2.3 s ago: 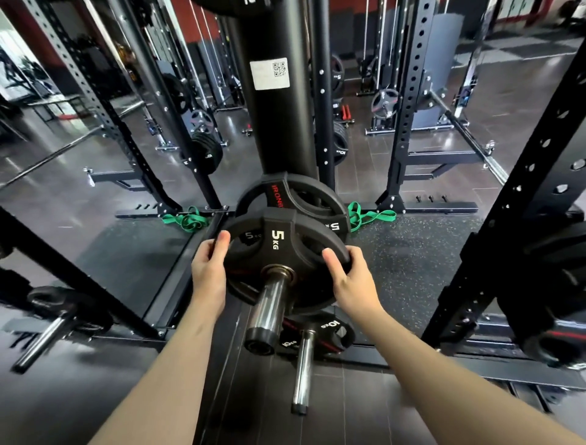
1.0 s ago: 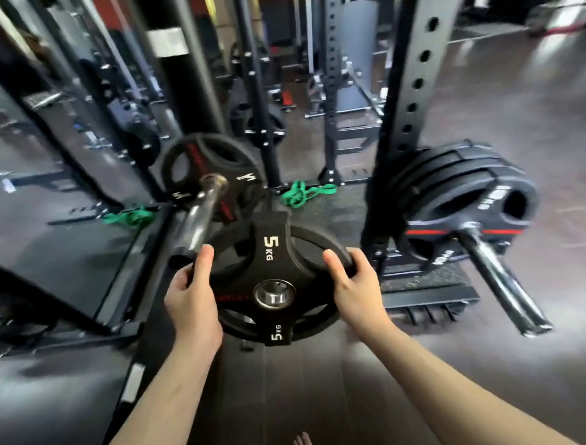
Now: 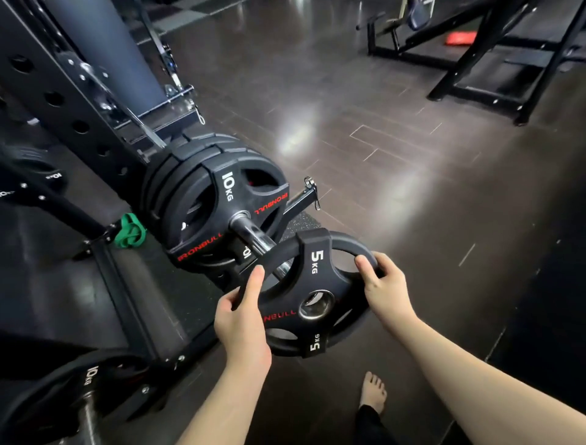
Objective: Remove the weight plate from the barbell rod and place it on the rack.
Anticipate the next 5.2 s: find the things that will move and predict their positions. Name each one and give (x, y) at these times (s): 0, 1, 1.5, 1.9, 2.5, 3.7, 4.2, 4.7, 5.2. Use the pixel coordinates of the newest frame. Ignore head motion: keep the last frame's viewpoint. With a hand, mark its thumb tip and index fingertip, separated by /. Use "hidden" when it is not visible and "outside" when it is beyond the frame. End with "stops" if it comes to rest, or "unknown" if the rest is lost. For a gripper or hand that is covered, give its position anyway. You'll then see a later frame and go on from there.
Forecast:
black 5 kg weight plate: (314, 299) (270, 255) (251, 233) (248, 225) stops
black 5 kg weight plate: outside outside outside outside outside outside outside outside (209, 382)
left hand: (259, 268)/(251, 282) (242, 235)/(214, 244) (206, 219)/(158, 224) (180, 235)/(146, 225) outside outside outside outside (118, 358)/(126, 360)
right hand: (357, 259)/(356, 262) (302, 211)/(312, 211) (272, 190)/(291, 193) (235, 212)/(258, 200) outside outside outside outside (260, 326)/(266, 330)

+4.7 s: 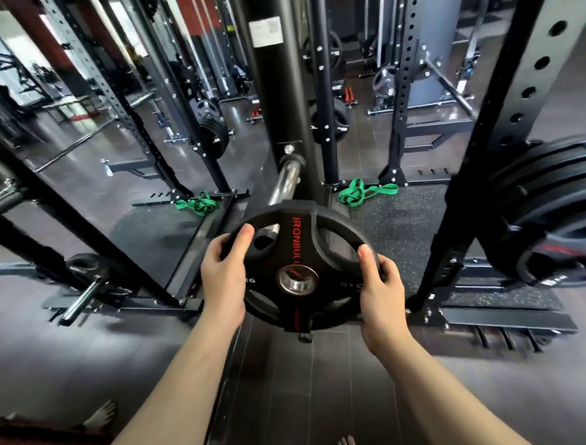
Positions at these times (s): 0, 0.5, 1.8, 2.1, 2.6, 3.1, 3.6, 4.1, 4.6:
black 5 kg weight plate: (298, 273) (562, 360) outside outside outside outside stops
left hand: (248, 226)/(243, 234) (526, 280)/(504, 286) outside outside outside outside (419, 79)/(411, 57) outside outside
right hand: (361, 247)/(356, 257) outside outside outside outside outside (454, 65)/(448, 66) outside outside

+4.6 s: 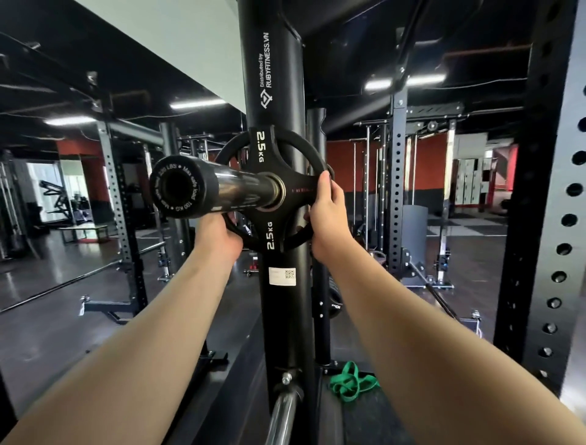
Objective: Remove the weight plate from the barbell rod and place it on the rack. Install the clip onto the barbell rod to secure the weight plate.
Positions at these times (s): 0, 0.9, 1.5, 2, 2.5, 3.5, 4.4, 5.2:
black 2.5 kg weight plate: (271, 190) (156, 190) outside hidden hidden outside outside hidden
left hand: (229, 192)/(229, 190) (76, 155)/(84, 152) (245, 357)/(250, 313) outside outside outside outside outside
right hand: (324, 175)/(315, 181) (310, 178)/(294, 178) outside/(552, 419) unknown

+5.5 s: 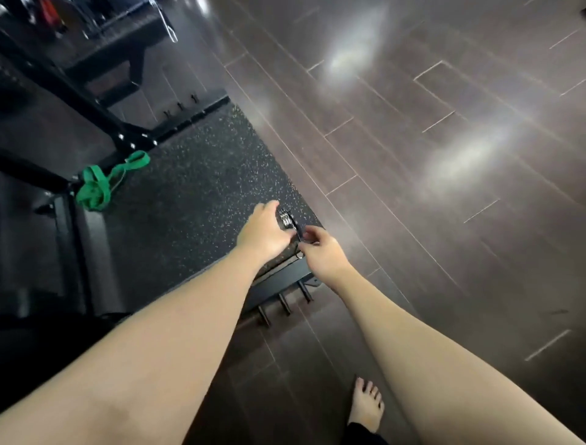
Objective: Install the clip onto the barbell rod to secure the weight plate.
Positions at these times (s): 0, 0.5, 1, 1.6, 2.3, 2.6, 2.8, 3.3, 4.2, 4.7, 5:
metal spring clip: (290, 224) (285, 224) (238, 242) hidden hidden hidden hidden hidden hidden hidden outside
left hand: (295, 230)/(275, 201) (294, 232)/(275, 208) (220, 251)/(215, 204) unknown
right hand: (303, 244)/(306, 230) (286, 243)/(300, 221) (209, 303)/(245, 226) unknown

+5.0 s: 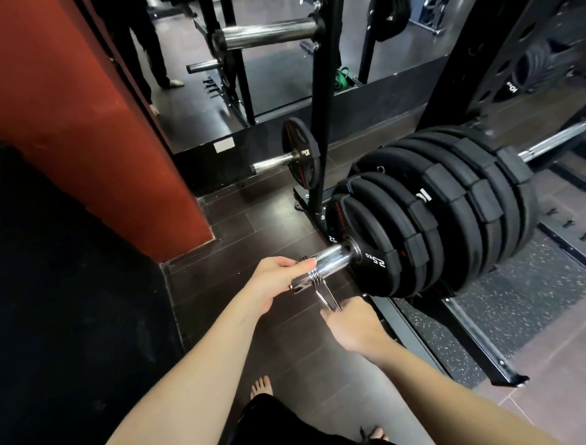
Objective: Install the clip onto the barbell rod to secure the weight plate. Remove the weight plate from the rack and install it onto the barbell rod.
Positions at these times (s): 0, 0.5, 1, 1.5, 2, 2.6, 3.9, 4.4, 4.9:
metal spring clip: (322, 289) (346, 276) (358, 273) (365, 266) (371, 271) (443, 305) hidden hidden hidden
left hand: (317, 260)/(306, 270) (335, 261)/(321, 269) (345, 259)/(323, 263) (353, 256)/(343, 255) (364, 261)/(339, 252) outside outside outside outside
right hand: (322, 309)/(332, 324) (331, 299)/(341, 307) (353, 316)/(365, 314) (366, 313)/(368, 316) (357, 302)/(366, 303) (557, 358)/(549, 363) outside outside outside

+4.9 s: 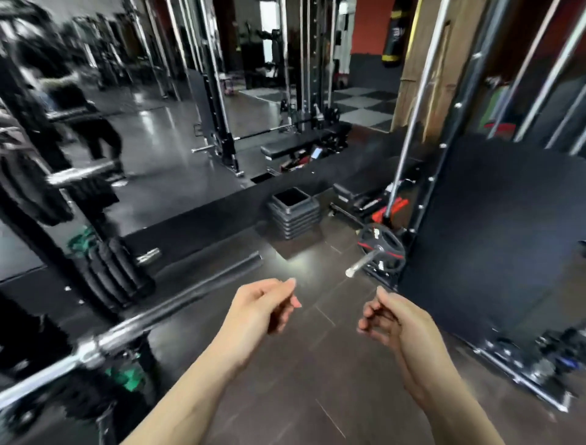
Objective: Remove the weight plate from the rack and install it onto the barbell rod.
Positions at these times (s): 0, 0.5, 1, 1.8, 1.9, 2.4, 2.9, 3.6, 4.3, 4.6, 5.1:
black 10 kg weight plate: (131, 266) (131, 266) (131, 266) (130, 276) (130, 278) (133, 278) (131, 277) (158, 261) (195, 257) (228, 254) (268, 266)
left hand: (299, 281)/(295, 309) (259, 191)/(267, 199) (169, 206)/(173, 206) (119, 259)/(124, 265) (120, 259)/(124, 271) (127, 253)/(129, 267) (125, 249)/(133, 267) (154, 233)/(159, 247) (195, 213)/(203, 233) (228, 196)/(242, 212) (266, 209)/(281, 226)
right hand: (374, 291)/(374, 311) (286, 186)/(287, 191) (191, 191)/(190, 196) (103, 239)/(108, 242) (106, 244)/(110, 246) (124, 240)/(113, 246) (125, 239)/(122, 243) (155, 227)/(150, 230) (194, 208)/(185, 216) (220, 191)/(210, 207) (258, 203)/(246, 217)

